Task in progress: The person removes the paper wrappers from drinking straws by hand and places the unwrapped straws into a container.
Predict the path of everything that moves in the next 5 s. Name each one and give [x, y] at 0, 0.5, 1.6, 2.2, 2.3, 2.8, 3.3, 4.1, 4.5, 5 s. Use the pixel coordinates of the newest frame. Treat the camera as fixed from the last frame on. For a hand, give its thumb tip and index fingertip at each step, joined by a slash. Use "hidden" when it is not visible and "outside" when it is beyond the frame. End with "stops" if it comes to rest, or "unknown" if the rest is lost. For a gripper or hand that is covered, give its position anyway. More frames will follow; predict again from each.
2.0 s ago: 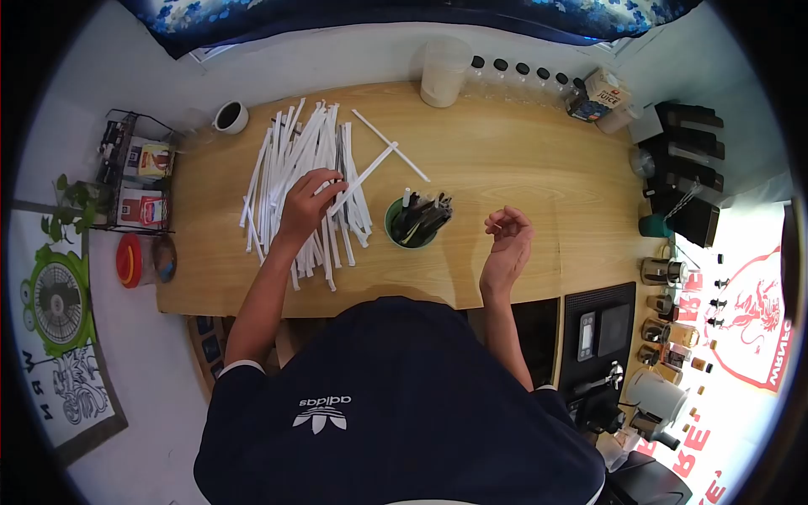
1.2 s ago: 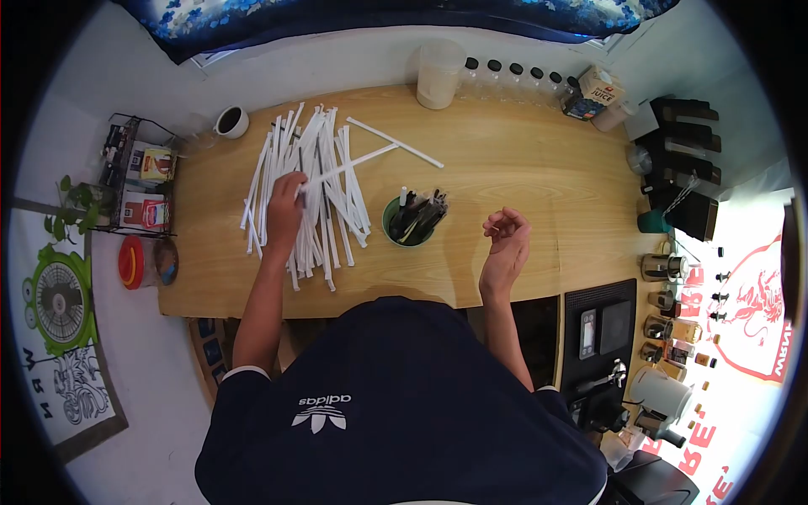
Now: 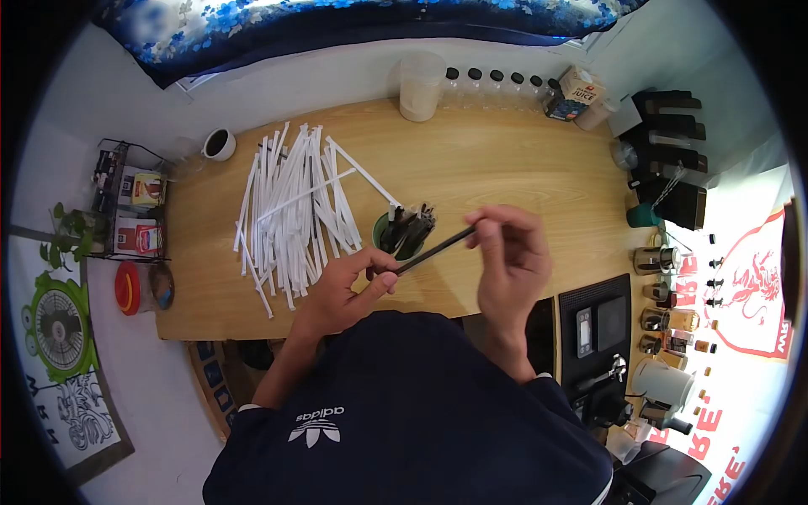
black straw in clear wrapper: [429, 251] [446, 228] hidden hidden hidden hidden hidden hidden hidden hidden
black straw in clear wrapper: hidden hidden hidden hidden hidden hidden [325, 179] [409, 231] [437, 212] [402, 227]
white paper-wrapped straw: [307, 194] [307, 194] [307, 194] [307, 194] [307, 194] [307, 199] [385, 216] stops
left hand: [391, 280]/[390, 275] [380, 250]/[377, 235] [403, 237]/[401, 217] [323, 231]/[318, 222] [322, 231]/[317, 222] [310, 233]/[303, 225] [300, 240]/[302, 230] [354, 270]/[354, 261] [352, 261]/[354, 260] [361, 254]/[361, 255]
right hand: [479, 225]/[481, 209] [481, 217]/[492, 199] [409, 225]/[420, 208] [413, 214]/[420, 213] [412, 214]/[419, 213] [422, 236]/[442, 193] [485, 225]/[498, 196] [449, 212]/[469, 180] [490, 200]/[506, 179] [422, 235]/[420, 224]

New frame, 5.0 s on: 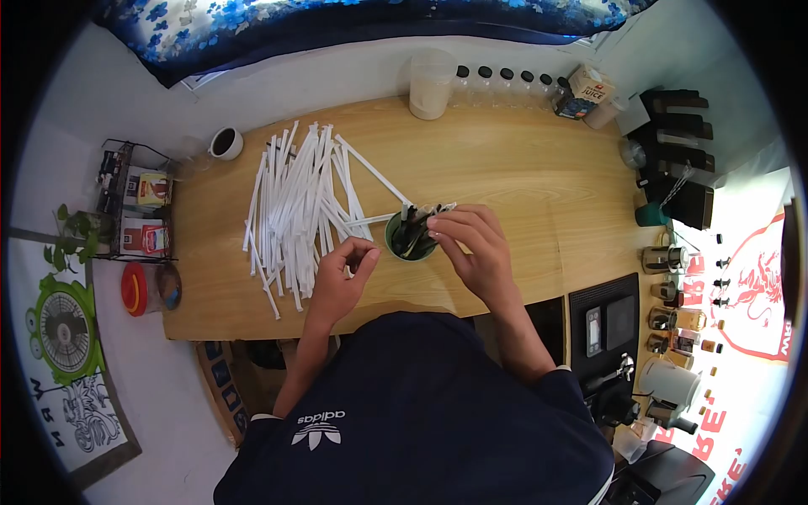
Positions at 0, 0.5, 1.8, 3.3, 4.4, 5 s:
black straw in clear wrapper: hidden hidden hidden [287, 143] [314, 193] [346, 247]
left hand: [375, 255]/[374, 255] [424, 252]/[416, 231] [424, 242]/[412, 221] [279, 143]/[279, 135] [318, 201]/[318, 192] [326, 228]/[331, 223]
right hand: [438, 236]/[436, 225] [410, 237]/[430, 195] [408, 227]/[434, 193] [452, 213]/[464, 194] [421, 234]/[409, 216] [377, 293]/[381, 308]

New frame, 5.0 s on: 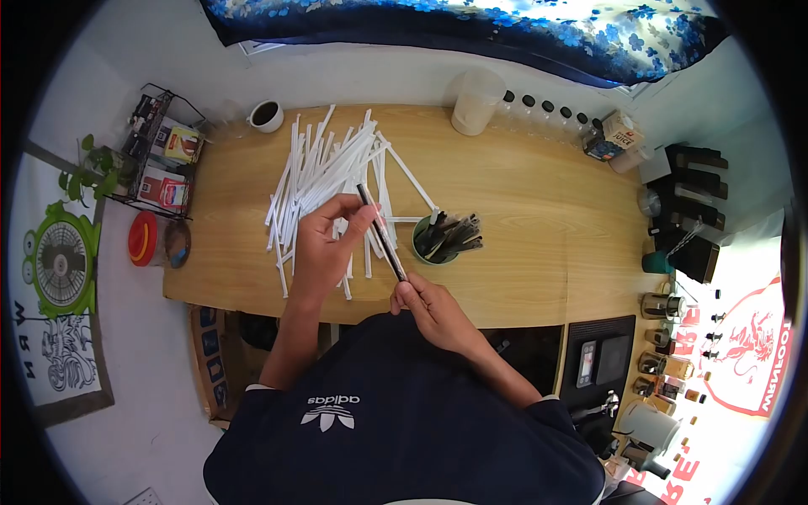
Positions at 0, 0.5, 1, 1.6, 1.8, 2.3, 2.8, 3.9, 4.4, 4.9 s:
black straw in clear wrapper: [383, 235] [374, 245] [367, 246] [387, 224] [423, 259] [443, 260] [464, 252] hidden hidden hidden
left hand: [370, 213]/[374, 209] [326, 190]/[335, 189] [300, 194]/[309, 190] [401, 245]/[403, 239] [410, 273]/[413, 265] [394, 268]/[394, 258] [402, 264]/[400, 253] [433, 257]/[430, 240] [456, 250]/[453, 224] [446, 244]/[445, 225]
right hand: [403, 285]/[402, 301] [411, 290]/[407, 304] [418, 287]/[419, 308] [417, 284]/[415, 298] [425, 274]/[421, 273] [490, 260]/[485, 252] [520, 244]/[523, 229] [460, 245]/[478, 212] [444, 230]/[460, 219] [444, 224]/[457, 216]

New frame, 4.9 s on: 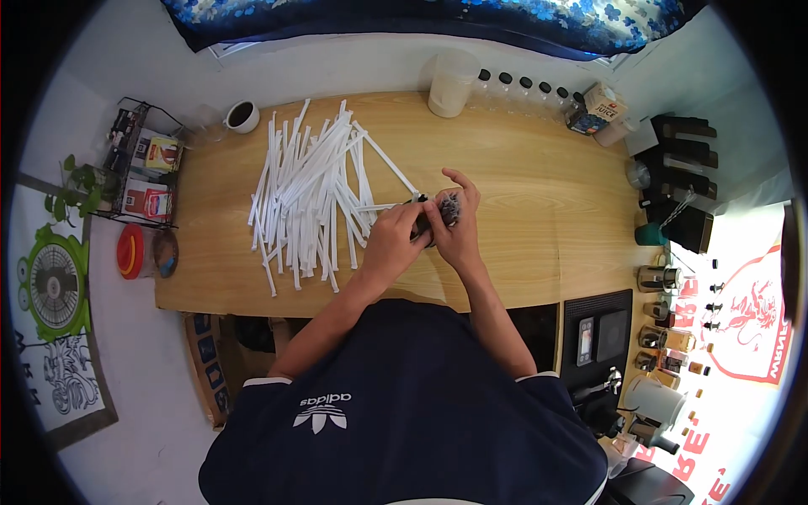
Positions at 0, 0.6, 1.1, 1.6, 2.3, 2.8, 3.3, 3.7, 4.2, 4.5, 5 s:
white paper-wrapped straw: hidden hidden [267, 245] [267, 245] [268, 250] [268, 253] [268, 252] [269, 257] [267, 262] [267, 260] [258, 261]
left hand: [428, 228]/[425, 208] [346, 222]/[330, 205] [306, 203]/[292, 187] [313, 210]/[284, 192] [275, 217]/[256, 211] [261, 243]/[248, 243] [266, 243]/[255, 247] [262, 248]/[254, 250] [260, 254]/[257, 255] [257, 251]/[256, 253] [247, 256]/[253, 256]
right hand: [424, 207]/[437, 197] [461, 238]/[471, 216] [446, 253]/[444, 254] [434, 259]/[441, 254] [428, 259]/[437, 255] [415, 262]/[427, 256] [417, 261]/[428, 257] [416, 260]/[428, 258] [418, 262]/[430, 262] [420, 260]/[432, 259] [414, 270]/[426, 268]

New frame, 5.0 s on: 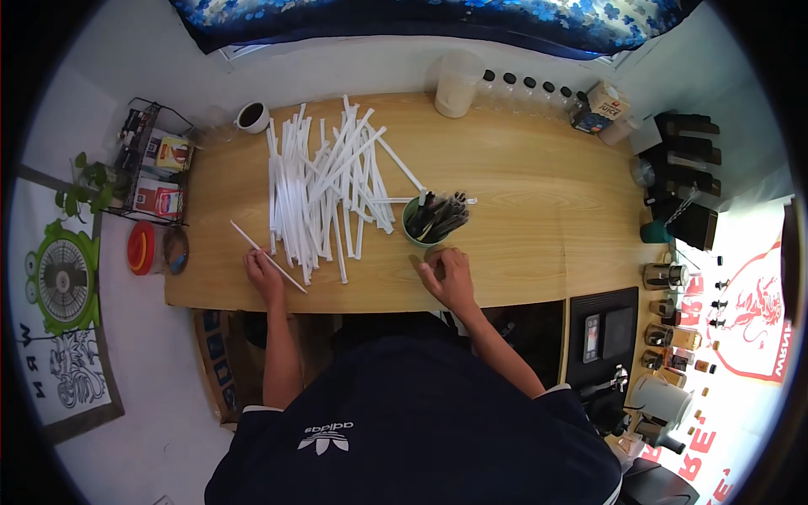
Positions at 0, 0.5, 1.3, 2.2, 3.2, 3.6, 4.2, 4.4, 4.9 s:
white paper-wrapped straw: [269, 258] [267, 260] [338, 238] [307, 231] [481, 222] [442, 222] stops
white paper-wrapped straw: [340, 247] [340, 247] [340, 247] [340, 247] [340, 247] [340, 247] [339, 249] [337, 252] [347, 231]
left hand: [258, 252]/[264, 253] [257, 253]/[264, 253] [331, 235]/[334, 235] [251, 197]/[261, 202] [342, 217]/[342, 223] [349, 245]/[337, 246] [343, 243]/[332, 241] [337, 246]/[329, 241] [365, 262]/[365, 254]
right hand: [422, 265]/[434, 264] [420, 268]/[436, 276] [362, 281]/[362, 277] [356, 262]/[357, 261] [517, 215]/[525, 202] [458, 219]/[459, 205] [460, 215]/[475, 188] [485, 224]/[501, 202] [381, 281]/[382, 280]

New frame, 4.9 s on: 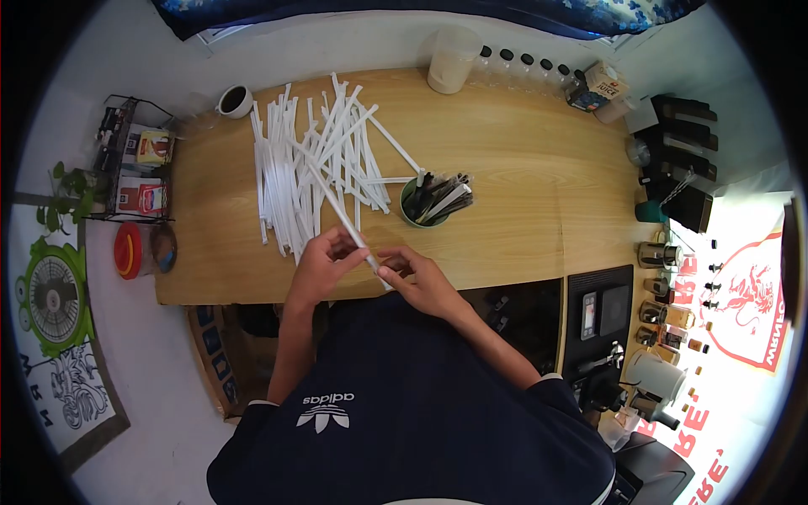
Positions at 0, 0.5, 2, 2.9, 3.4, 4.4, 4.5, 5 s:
white paper-wrapped straw: [343, 217] [360, 228] [503, 223] [446, 197] stops
white paper-wrapped straw: [357, 211] [357, 211] [357, 211] [357, 211] [357, 208] [372, 215] [369, 220] [374, 235]
left hand: [365, 249]/[363, 240] [338, 202]/[344, 209] [339, 200]/[350, 203] [358, 214]/[356, 215] [361, 229]/[352, 227] [381, 239]/[382, 239] [375, 231]/[377, 232] [338, 188]/[347, 194]
right hand: [382, 268]/[382, 267] [396, 272]/[396, 277] [573, 223]/[581, 214] [462, 189]/[477, 179] [435, 281]/[436, 265] [397, 276]/[399, 284] [397, 279]/[399, 288] [407, 285]/[408, 291]

